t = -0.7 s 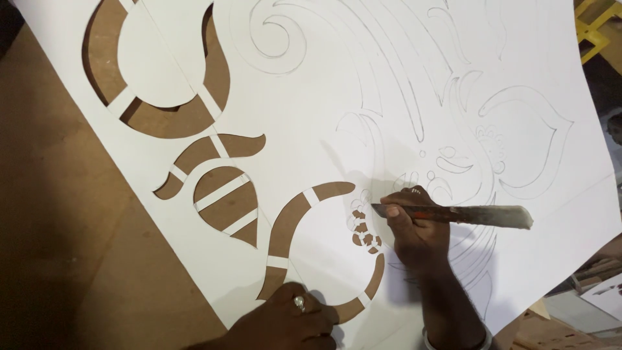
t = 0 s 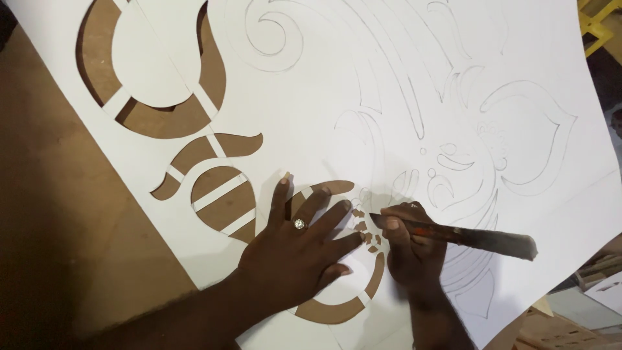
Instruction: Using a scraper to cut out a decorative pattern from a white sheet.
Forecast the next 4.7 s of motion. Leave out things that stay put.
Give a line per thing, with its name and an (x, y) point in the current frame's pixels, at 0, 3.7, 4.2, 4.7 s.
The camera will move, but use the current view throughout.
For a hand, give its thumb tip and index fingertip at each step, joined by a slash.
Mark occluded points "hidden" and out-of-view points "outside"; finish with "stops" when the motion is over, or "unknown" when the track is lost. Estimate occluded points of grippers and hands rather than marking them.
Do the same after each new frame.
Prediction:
large white stencil sheet: (344, 120) (344, 120) (351, 134) (343, 144)
left hand: (347, 271)/(358, 232) (344, 267)/(341, 228) (342, 268)/(348, 229) (334, 277)/(346, 235)

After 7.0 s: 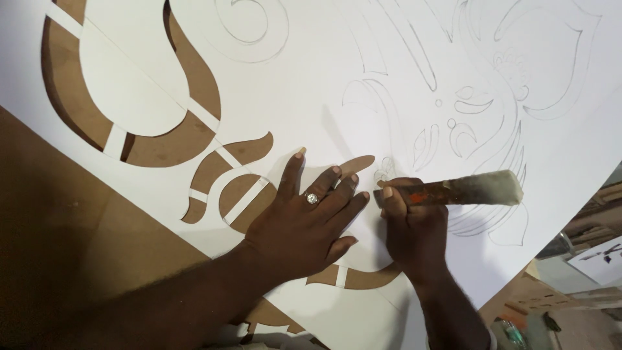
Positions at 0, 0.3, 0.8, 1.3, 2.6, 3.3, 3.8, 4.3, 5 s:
long flat metal scraper blade: (449, 192) (447, 193) (446, 189) (444, 189) (460, 183) (446, 171) (441, 175) (463, 172) (444, 176)
right hand: (389, 187)/(382, 188) (385, 190)/(382, 190) (388, 194)/(386, 191) (391, 197)/(390, 197) (398, 185)/(391, 188) (389, 184)/(386, 188) (390, 188)/(385, 188) (393, 188)/(391, 198) (385, 191)/(389, 197)

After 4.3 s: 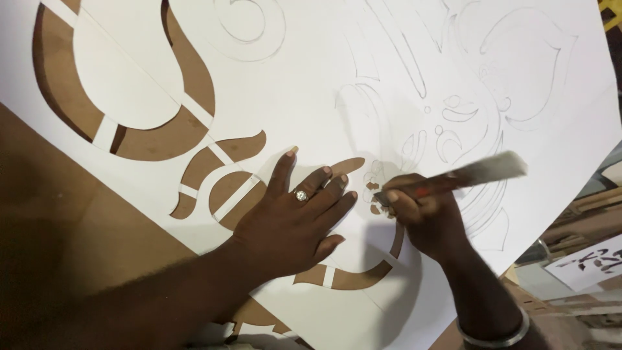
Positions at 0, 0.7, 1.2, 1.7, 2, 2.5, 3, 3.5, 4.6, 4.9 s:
long flat metal scraper blade: (452, 179) (434, 182) (411, 176) (407, 184) (446, 178) (440, 177) (443, 180) (451, 220) (459, 224) (460, 224)
left hand: (339, 240)/(349, 193) (341, 240)/(351, 194) (339, 239)/(350, 192) (340, 238)/(351, 193) (338, 238)/(349, 193) (340, 237)/(350, 192) (342, 238)/(353, 193) (357, 224)/(365, 200) (363, 201)/(367, 193) (346, 253)/(343, 243)
right hand: (383, 193)/(381, 203) (376, 196)/(380, 202) (375, 201)/(374, 197) (377, 205)/(374, 198) (388, 189)/(382, 195) (381, 190)/(376, 189) (381, 193)/(380, 201) (387, 213)/(382, 207) (403, 203)/(396, 192) (404, 201)/(397, 192)

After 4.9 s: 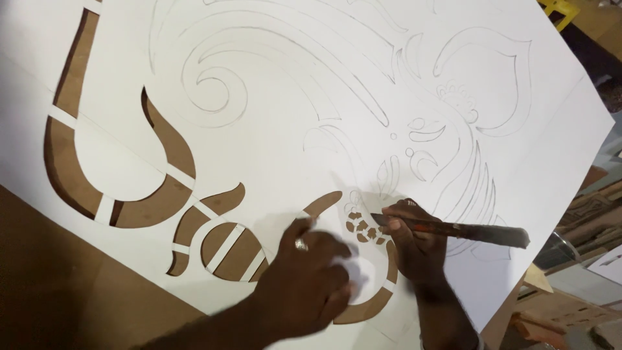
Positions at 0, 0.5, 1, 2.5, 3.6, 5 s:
long flat metal scraper blade: (452, 229) (445, 228) (407, 197) (430, 231) (432, 266) (426, 263)
left hand: (343, 281)/(340, 272) (338, 272)/(340, 231) (337, 274)/(337, 231) (337, 275)/(336, 231) (342, 270)/(331, 224) (345, 243)/(345, 198)
right hand: (393, 219)/(386, 211) (387, 221)/(380, 212) (357, 215)/(354, 219) (369, 226)/(366, 225) (382, 242)/(379, 233) (372, 238)/(369, 229)

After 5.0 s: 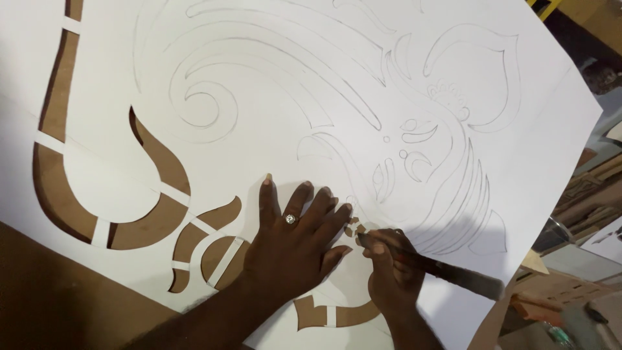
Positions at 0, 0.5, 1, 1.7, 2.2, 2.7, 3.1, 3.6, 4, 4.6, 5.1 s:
long flat metal scraper blade: (431, 266) (430, 266) (430, 263) (429, 210) (432, 223) (426, 197) (423, 201) (423, 202) stops
right hand: (375, 244)/(372, 234) (377, 242)/(372, 233) (377, 240)/(372, 231) (377, 206)/(372, 204) (378, 211)/(373, 207) (376, 202)/(370, 202) (375, 203)/(367, 209) stops

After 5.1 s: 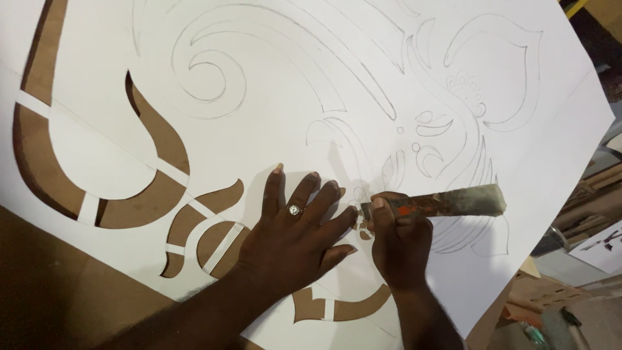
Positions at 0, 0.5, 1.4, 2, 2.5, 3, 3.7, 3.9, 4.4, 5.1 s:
long flat metal scraper blade: (434, 205) (433, 187) (433, 183) (430, 201) (446, 208) (443, 205) (436, 185) (434, 185) (438, 198) (435, 209)

